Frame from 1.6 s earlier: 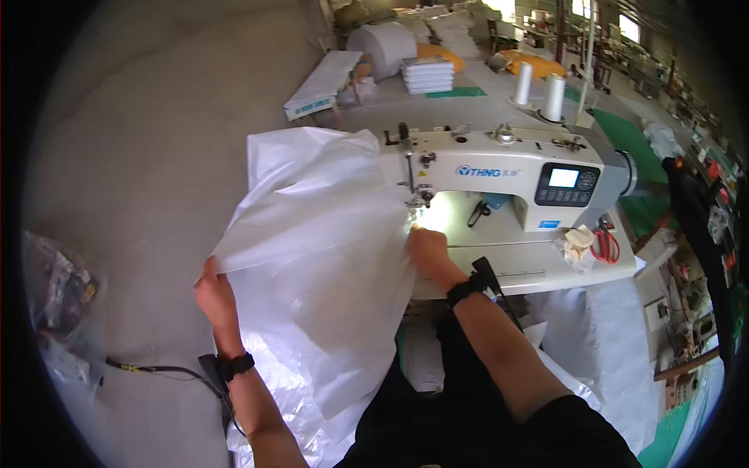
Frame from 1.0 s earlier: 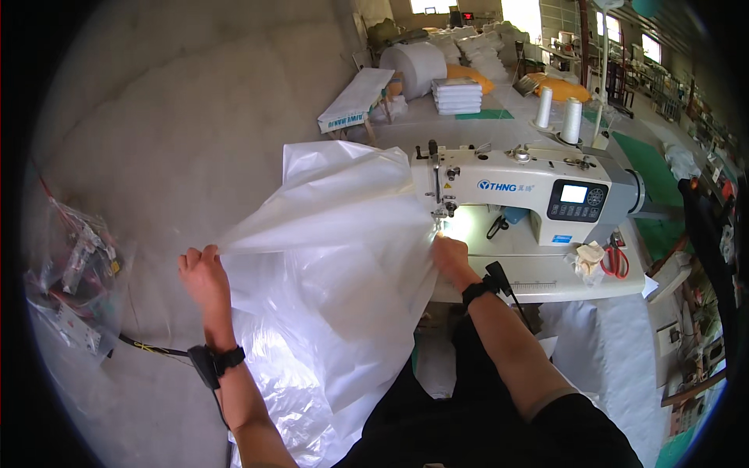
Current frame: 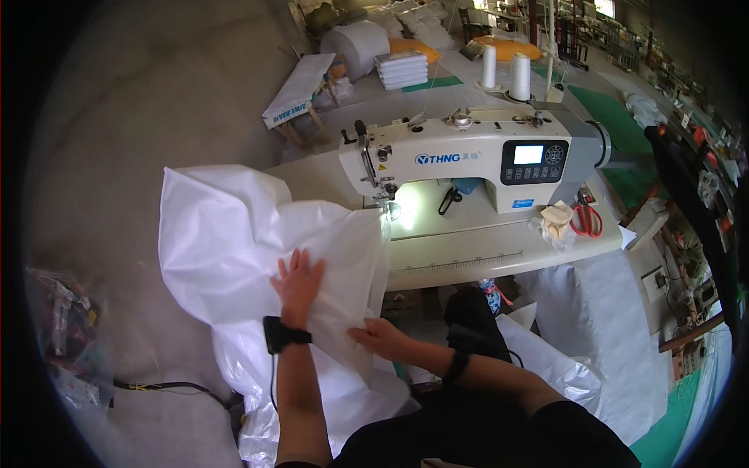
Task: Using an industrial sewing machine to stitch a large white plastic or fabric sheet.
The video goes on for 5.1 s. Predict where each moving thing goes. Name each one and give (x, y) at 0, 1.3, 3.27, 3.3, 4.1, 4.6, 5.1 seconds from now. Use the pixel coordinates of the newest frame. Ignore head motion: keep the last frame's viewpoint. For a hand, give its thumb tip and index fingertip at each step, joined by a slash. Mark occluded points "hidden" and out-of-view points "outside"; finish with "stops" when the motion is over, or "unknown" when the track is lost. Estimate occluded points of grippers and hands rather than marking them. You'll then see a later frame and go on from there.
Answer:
large white plastic sheet: (287, 298) (296, 280) (291, 288) (292, 287) (291, 290) (298, 274) (305, 279)
left hand: (323, 265)/(306, 254) (400, 335)/(402, 313) (358, 330)/(349, 317) (356, 330)/(347, 316) (205, 349)/(201, 341) (246, 290)/(246, 286) (249, 304)/(253, 298)
right hand: (352, 335)/(352, 336) (374, 343)/(363, 337) (318, 357)/(330, 365) (328, 353)/(342, 361) (381, 379)/(373, 378) (350, 370)/(350, 367) (372, 378)/(367, 382)

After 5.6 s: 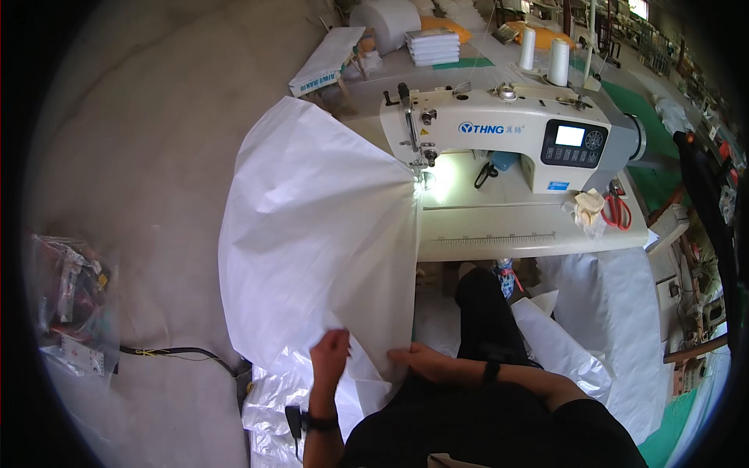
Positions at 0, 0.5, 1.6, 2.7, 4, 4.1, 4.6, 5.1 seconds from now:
left hand: (346, 333)/(347, 334) (332, 248)/(316, 224) (334, 286)/(316, 275) (387, 344)/(384, 338) (287, 265)/(295, 245) (302, 273)/(310, 247) (387, 307)/(389, 301) (408, 318)/(402, 314)
right hand: (391, 353)/(384, 358) (394, 357)/(387, 360) (401, 337)/(394, 336) (401, 336)/(392, 342) (394, 346)/(386, 350) (392, 349)/(383, 353) (393, 347)/(385, 353) (398, 352)/(393, 354)

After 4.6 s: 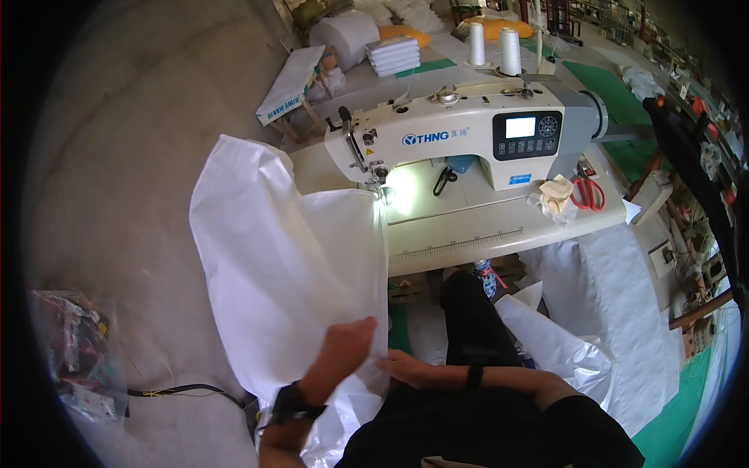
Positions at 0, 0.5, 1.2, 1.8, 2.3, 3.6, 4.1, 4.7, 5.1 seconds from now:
large white plastic sheet: (295, 287) (297, 289) (291, 286) (288, 288) (286, 284) (292, 282) (297, 274) (294, 252) (292, 253)
left hand: (363, 324)/(364, 319) (386, 332)/(379, 330) (411, 324)/(404, 324) (409, 329)/(402, 329) (391, 309)/(384, 315) (365, 294)/(362, 290) (304, 269)/(287, 256) (302, 231)/(290, 219) (312, 285)/(301, 274)
right hand: (377, 362)/(371, 368) (382, 366)/(379, 368) (388, 209)/(396, 204) (390, 218)/(391, 212) (380, 266)/(378, 264) (393, 257)/(394, 235) (386, 225)/(386, 211) (366, 331)/(364, 321) (339, 382)/(335, 377)

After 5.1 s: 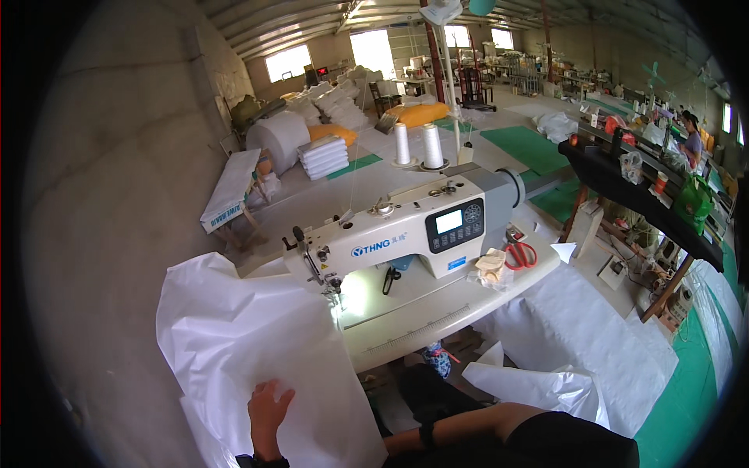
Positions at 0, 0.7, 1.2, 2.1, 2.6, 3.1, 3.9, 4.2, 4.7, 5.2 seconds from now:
large white plastic sheet: (263, 363) (277, 408) (281, 404) (276, 416) (279, 423) (281, 417) (282, 426) (280, 417) (274, 401) (275, 399)
left hand: (286, 391)/(273, 382) (354, 440)/(338, 428) (310, 449)/(310, 446) (293, 443)/(289, 441) (353, 457)/(349, 451) outside outside outside outside outside
right hand: outside (373, 451)/(366, 458) (386, 445)/(384, 439) (333, 454)/(322, 450) outside (388, 464)/(400, 459) outside outside outside (340, 319)/(345, 317)

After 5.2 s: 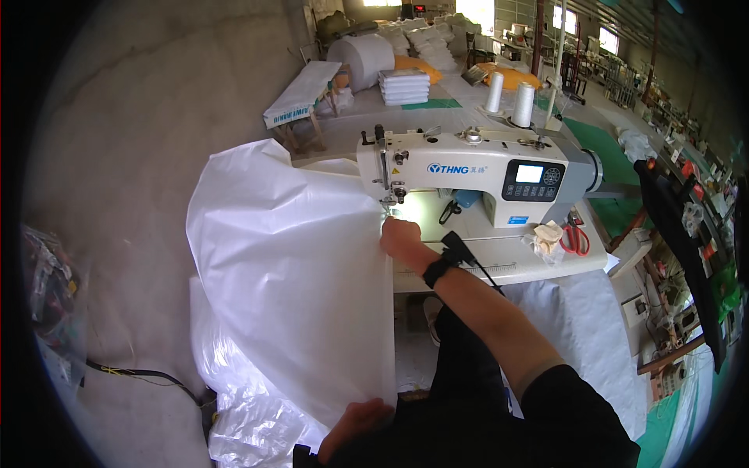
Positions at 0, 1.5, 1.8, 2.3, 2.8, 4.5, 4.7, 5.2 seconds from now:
large white plastic sheet: (293, 292) (292, 270) (289, 270) (288, 278) (287, 279) (301, 249) (297, 251) (297, 260)
left hand: (387, 413)/(385, 412) (375, 345)/(373, 347) (378, 320)/(376, 321) (386, 334)/(381, 336) (388, 330)/(382, 330) (322, 226)/(318, 213) (309, 262)/(299, 250) (303, 253)/(294, 240)
right hand: (386, 233)/(392, 233) (387, 270)/(395, 251) (374, 281)/(374, 276) (380, 347)/(380, 347) (388, 275)/(392, 264) (392, 269)/(398, 261) (364, 332)/(368, 332) (394, 338)/(366, 337)

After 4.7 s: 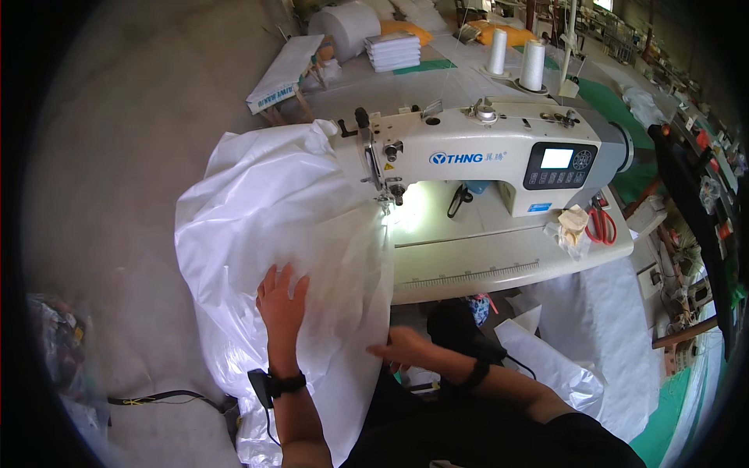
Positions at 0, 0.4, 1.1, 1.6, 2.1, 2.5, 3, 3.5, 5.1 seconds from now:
large white plastic sheet: (289, 269) (291, 280) (272, 272) (288, 240) (288, 261) (280, 292) (293, 304) (287, 302) (298, 290)
left hand: (305, 280)/(292, 267) (298, 266)/(287, 250) (232, 321)/(207, 307) (260, 253)/(255, 237) (230, 261)/(227, 253) (359, 370)/(350, 362) (403, 377)/(397, 371) (256, 278)/(253, 277) (352, 319)/(346, 311)
right hand: (374, 350)/(379, 346) (407, 360)/(377, 358) (331, 283)/(336, 259) (338, 250)/(345, 230) (356, 367)/(352, 350) (406, 384)/(403, 377) (404, 384)/(394, 370) (367, 309)/(356, 309) (399, 340)/(407, 315)

